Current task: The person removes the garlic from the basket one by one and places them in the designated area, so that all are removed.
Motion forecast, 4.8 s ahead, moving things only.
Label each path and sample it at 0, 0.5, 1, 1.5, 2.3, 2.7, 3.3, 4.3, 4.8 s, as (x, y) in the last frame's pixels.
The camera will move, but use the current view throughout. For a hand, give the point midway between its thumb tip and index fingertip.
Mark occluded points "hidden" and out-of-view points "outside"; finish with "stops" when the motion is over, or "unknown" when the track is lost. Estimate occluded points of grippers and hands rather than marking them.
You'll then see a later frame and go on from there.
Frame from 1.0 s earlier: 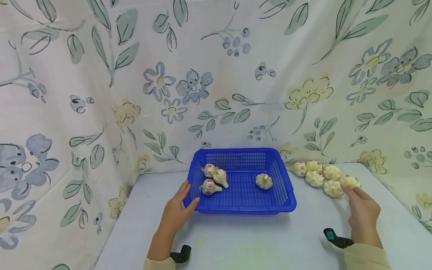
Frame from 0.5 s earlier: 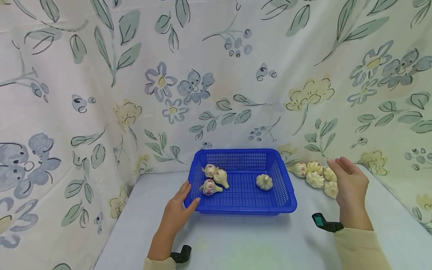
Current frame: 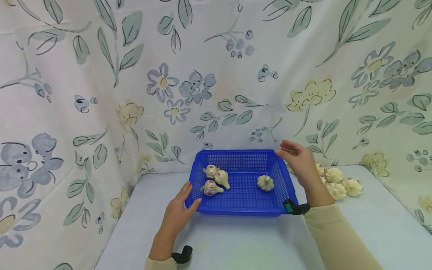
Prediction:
white garlic bulb: (265, 183) (265, 183) (265, 183) (256, 182) (248, 175) (246, 173) (250, 166) (354, 183) (356, 193)
right hand: (281, 145) (248, 160) (252, 175) (251, 181) (245, 174) (244, 171) (247, 165) (357, 178) unknown

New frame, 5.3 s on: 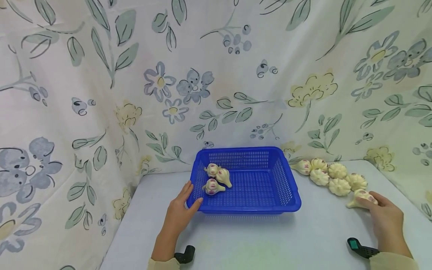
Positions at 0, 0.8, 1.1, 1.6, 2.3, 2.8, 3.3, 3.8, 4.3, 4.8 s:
right hand: (365, 193) (365, 194) (366, 195) (365, 195) (355, 162) (261, 138) (218, 169) (220, 178) (225, 180) (227, 181)

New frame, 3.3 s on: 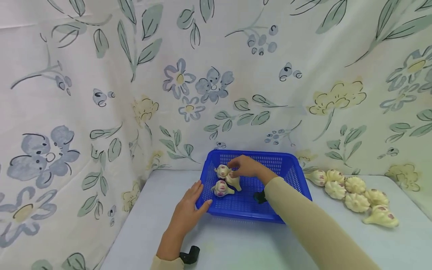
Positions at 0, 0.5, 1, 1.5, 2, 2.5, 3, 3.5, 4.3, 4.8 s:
white garlic bulb: (233, 181) (231, 180) (235, 182) (238, 182) (241, 176) (250, 167) (274, 154) (323, 158) (318, 188) (315, 190)
right hand: (229, 172) (231, 180) (235, 183) (237, 184) (240, 177) (248, 167) (273, 152) (320, 156) (319, 187) (316, 189)

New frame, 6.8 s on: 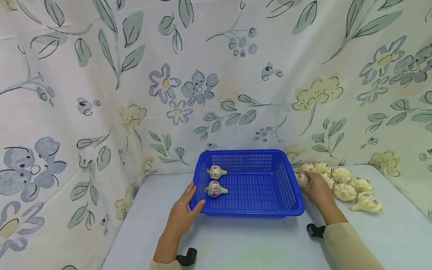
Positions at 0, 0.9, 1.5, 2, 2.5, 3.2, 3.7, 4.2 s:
purple-streaked garlic bulb: (216, 173) (216, 173) (216, 173) (216, 173) (214, 172) (227, 176) (232, 178) (234, 180)
right hand: (305, 181) (289, 147) (233, 150) (218, 160) (210, 172) (222, 173) (229, 172) (232, 175)

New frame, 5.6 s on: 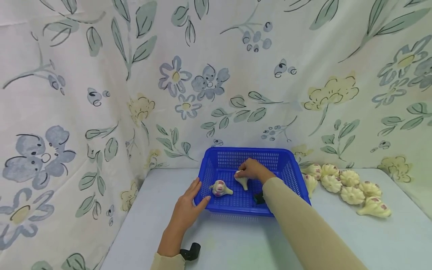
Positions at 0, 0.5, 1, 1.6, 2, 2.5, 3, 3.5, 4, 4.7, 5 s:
purple-streaked garlic bulb: (241, 178) (242, 165) (275, 149) (326, 172) (326, 188) (326, 197) stops
right hand: (236, 176) (237, 160) (273, 141) (329, 164) (325, 183) (319, 193) (319, 191) (319, 191) (318, 190) (318, 186) (316, 171)

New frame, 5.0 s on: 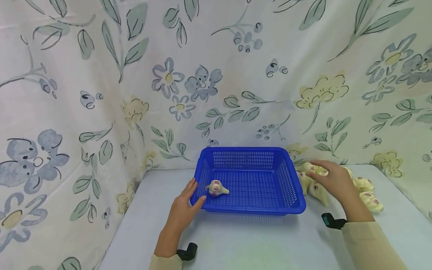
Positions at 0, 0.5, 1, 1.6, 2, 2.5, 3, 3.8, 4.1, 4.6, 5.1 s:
purple-streaked garlic bulb: (217, 188) (217, 188) (217, 188) (217, 188) (216, 189) (220, 190) (225, 187) (232, 175) (251, 163) (316, 172) (341, 201)
right hand: (309, 168) (266, 148) (224, 166) (211, 189) (213, 191) (215, 190) (219, 188) (228, 173) (249, 161) (317, 168) (340, 197)

